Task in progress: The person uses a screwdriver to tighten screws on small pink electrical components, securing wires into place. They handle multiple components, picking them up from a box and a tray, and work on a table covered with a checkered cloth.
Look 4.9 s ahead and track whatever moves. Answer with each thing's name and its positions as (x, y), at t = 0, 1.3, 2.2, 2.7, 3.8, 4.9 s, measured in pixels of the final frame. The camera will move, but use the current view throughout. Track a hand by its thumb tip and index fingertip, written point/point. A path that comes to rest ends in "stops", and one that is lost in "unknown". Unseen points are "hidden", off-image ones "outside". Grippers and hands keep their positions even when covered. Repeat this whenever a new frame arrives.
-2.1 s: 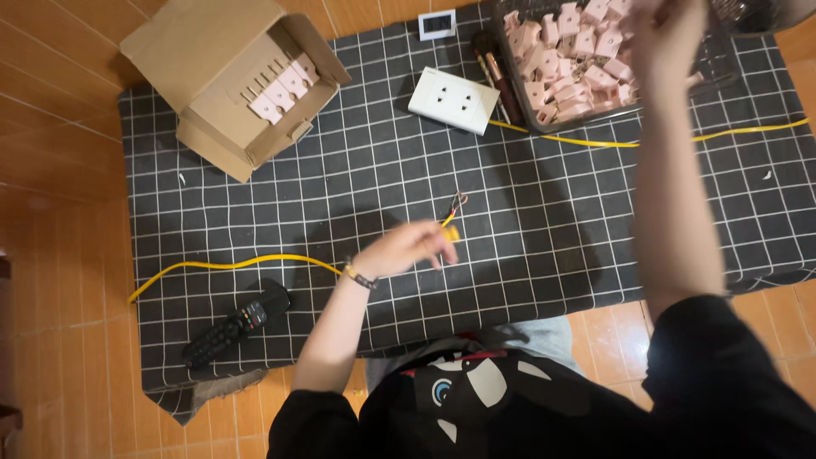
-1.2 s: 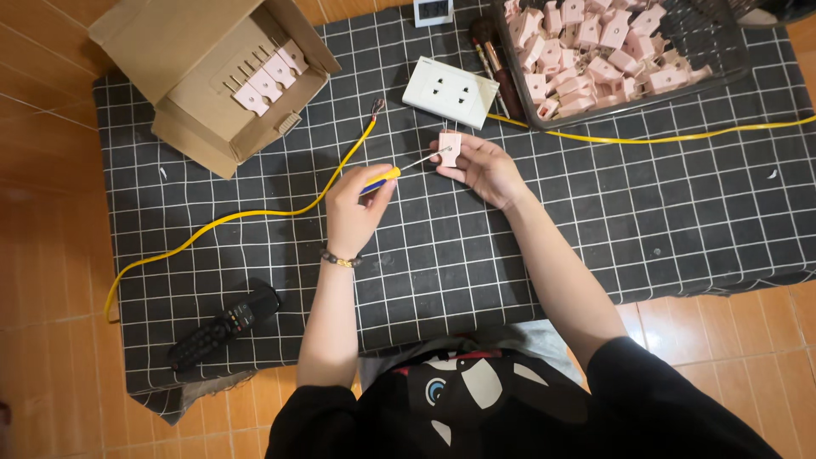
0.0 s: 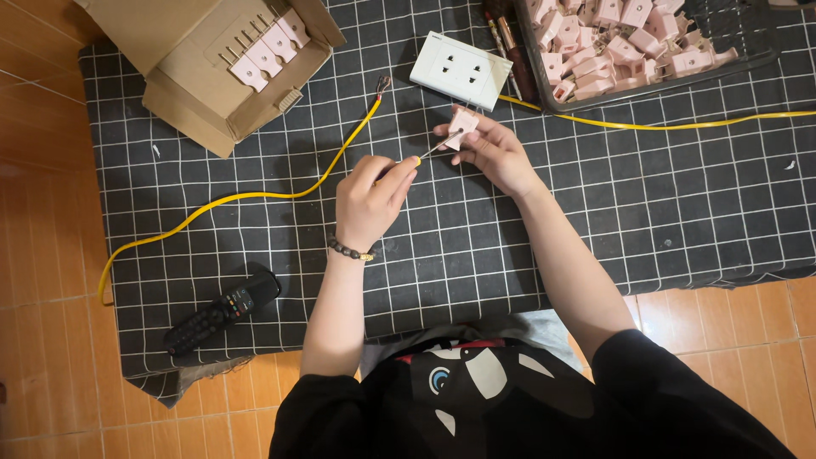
yellow and blue screwdriver: (413, 162) (406, 161) (414, 162) (399, 163) stops
left hand: (409, 170)/(414, 162) (403, 171)/(403, 156) (406, 174)/(412, 165) (393, 161)/(395, 151) (392, 160)/(398, 153) (396, 160)/(400, 146)
right hand: (465, 133)/(449, 102) (465, 133)/(454, 124) (468, 134)/(450, 118) (454, 153)/(451, 124) (444, 162)/(451, 131) (446, 156)/(452, 125)

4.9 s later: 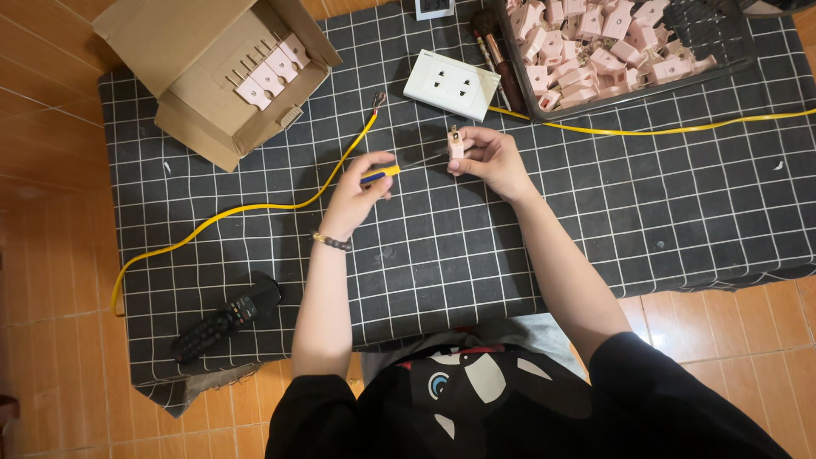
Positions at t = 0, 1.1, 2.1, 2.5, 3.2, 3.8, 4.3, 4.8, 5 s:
yellow and blue screwdriver: (393, 170) (388, 169) (379, 170) (379, 156) stops
pink plug housing with screw: (455, 147) (450, 150) (459, 143) (465, 140) (436, 175) (444, 156) (454, 148) (451, 146) (436, 157)
left hand: (391, 167)/(395, 154) (389, 165)/(392, 150) (369, 144)/(379, 159) (376, 151)/(374, 148) (446, 191)/(434, 161) (420, 183)/(426, 176) (419, 183)/(416, 169) (401, 173)/(405, 162) (396, 168)/(404, 159)
right hand: (439, 163)/(445, 134) (435, 163)/(439, 134) (445, 154)/(450, 123) (468, 123)/(452, 127) (432, 163)/(415, 159) (444, 147)/(431, 141) (442, 159)/(447, 127) (445, 154)/(452, 121) (446, 153)/(447, 129)

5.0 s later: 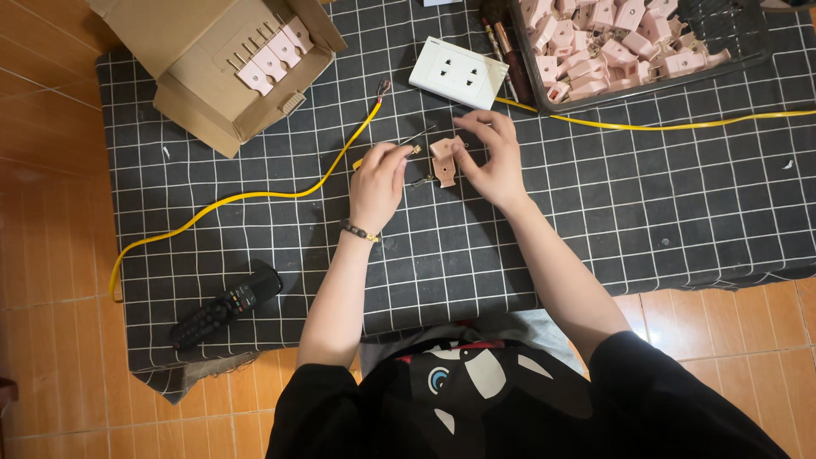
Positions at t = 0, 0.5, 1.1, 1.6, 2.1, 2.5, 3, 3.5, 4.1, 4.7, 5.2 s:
yellow and blue screwdriver: (389, 145) (389, 145) (389, 145) (389, 145) (389, 145) (389, 145) (389, 145) (382, 153) (395, 163) stops
metal plug pin: (413, 149) (445, 171) (447, 174) (433, 163) (449, 177) (442, 163) (442, 160) (465, 132) (465, 131) (463, 137) (458, 141)
left hand: (400, 159)/(409, 150) (429, 175)/(444, 167) (446, 181)/(450, 175) (431, 171)/(434, 169) (451, 180)/(450, 171) (433, 171)/(433, 160) (436, 169)/(437, 157) (393, 166)/(389, 139) (399, 164)/(390, 153) (402, 171)/(402, 163) (397, 168)/(396, 161)
right hand: (453, 144)/(454, 119) (442, 166)/(433, 181) (437, 167)/(431, 140) (440, 162)/(428, 144) (447, 149)/(430, 124) (439, 165)/(421, 144) (434, 158)/(430, 143) (464, 127)/(459, 119) (469, 118)/(463, 113) (463, 126)/(457, 121) (455, 134)/(451, 130)

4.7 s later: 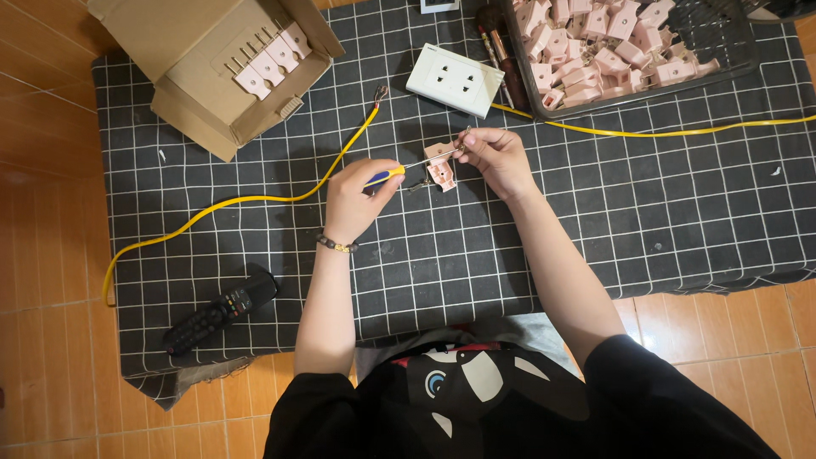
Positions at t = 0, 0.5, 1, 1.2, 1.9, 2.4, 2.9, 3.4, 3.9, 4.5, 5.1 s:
yellow cable with stripped end: (250, 198) (250, 198) (250, 198) (250, 198) (250, 198) (250, 198) (250, 198) (250, 198) (250, 198) (263, 202) (278, 210)
left hand: (401, 175)/(402, 167) (396, 172)/(396, 165) (394, 172)/(394, 161) (391, 172)/(396, 162) (394, 170)/(397, 155) (383, 158)/(394, 162) (393, 168)/(398, 154) (391, 161)/(400, 164) (378, 151)/(377, 145) (382, 158)/(390, 144) (420, 179)/(440, 164)

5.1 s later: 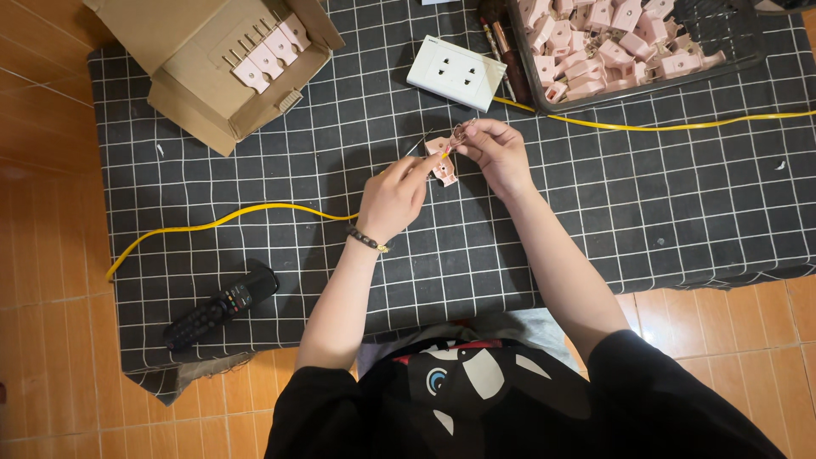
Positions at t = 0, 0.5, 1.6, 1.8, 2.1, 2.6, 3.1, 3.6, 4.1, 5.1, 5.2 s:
yellow and blue screwdriver: (412, 159) (412, 159) (412, 159) (412, 159) (412, 159) (412, 159) (412, 159) (412, 159) (366, 152) (384, 162) (384, 164)
yellow cable with stripped end: (278, 205) (277, 211) (275, 211) (272, 214) (266, 219) (267, 227) (266, 225) (272, 212) stops
metal plug pin: (462, 133) (454, 138) (451, 140) (445, 143) (434, 157) (428, 170) (431, 163) (448, 148) stops
left hand: (421, 174)/(441, 159) (424, 171)/(441, 154) (417, 169)/(435, 152) (414, 169)/(434, 153) (424, 166)/(427, 153) (420, 164)/(422, 164) (423, 167)/(422, 167) (399, 164)/(395, 148) (345, 140)/(349, 131) (377, 160)/(377, 157) (377, 160)/(377, 159)
right hand: (465, 121)/(460, 119) (455, 131)/(453, 127) (448, 137)/(450, 131) (445, 141)/(447, 131) (434, 153)/(438, 143) (429, 173)/(431, 166) (431, 161)/(432, 155) (443, 142)/(446, 137) stops

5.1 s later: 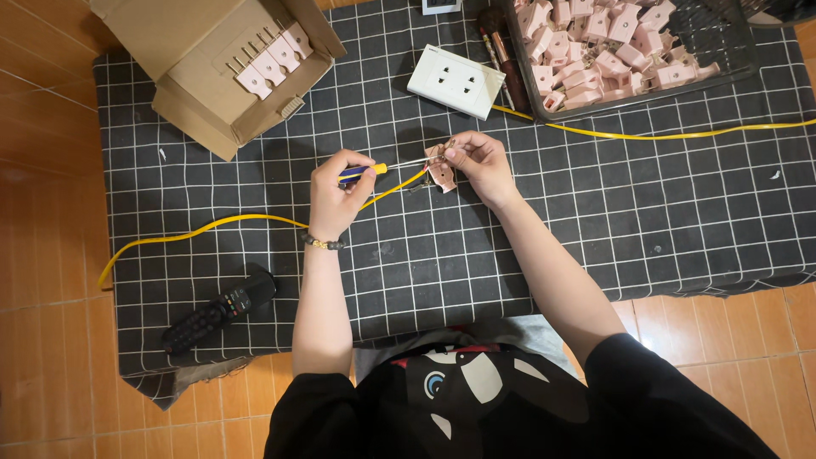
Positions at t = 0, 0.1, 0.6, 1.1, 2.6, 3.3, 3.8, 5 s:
yellow and blue screwdriver: (380, 168) (380, 170) (381, 170) (379, 170) (365, 157) stops
metal plug pin: (445, 153) (445, 154) (442, 155) (440, 156) (447, 149) (414, 120) (422, 138) (423, 136)
metal plug pin: (420, 185) (420, 185) (420, 185) (420, 185) (420, 185) (418, 186) (452, 143) (456, 142)
left hand: (375, 166)/(375, 163) (375, 165)/(375, 164) (376, 167)/(381, 150) (375, 168)/(378, 139) (380, 154)/(376, 138) (396, 155)/(395, 147) (412, 168)/(405, 162) (353, 172)/(355, 155)
right hand: (440, 143)/(441, 139) (438, 143)/(440, 139) (434, 147)/(438, 142) (434, 149)/(437, 145) (443, 144)/(447, 140) (421, 185)/(422, 179) (447, 144)/(448, 135) (460, 134)/(456, 127)

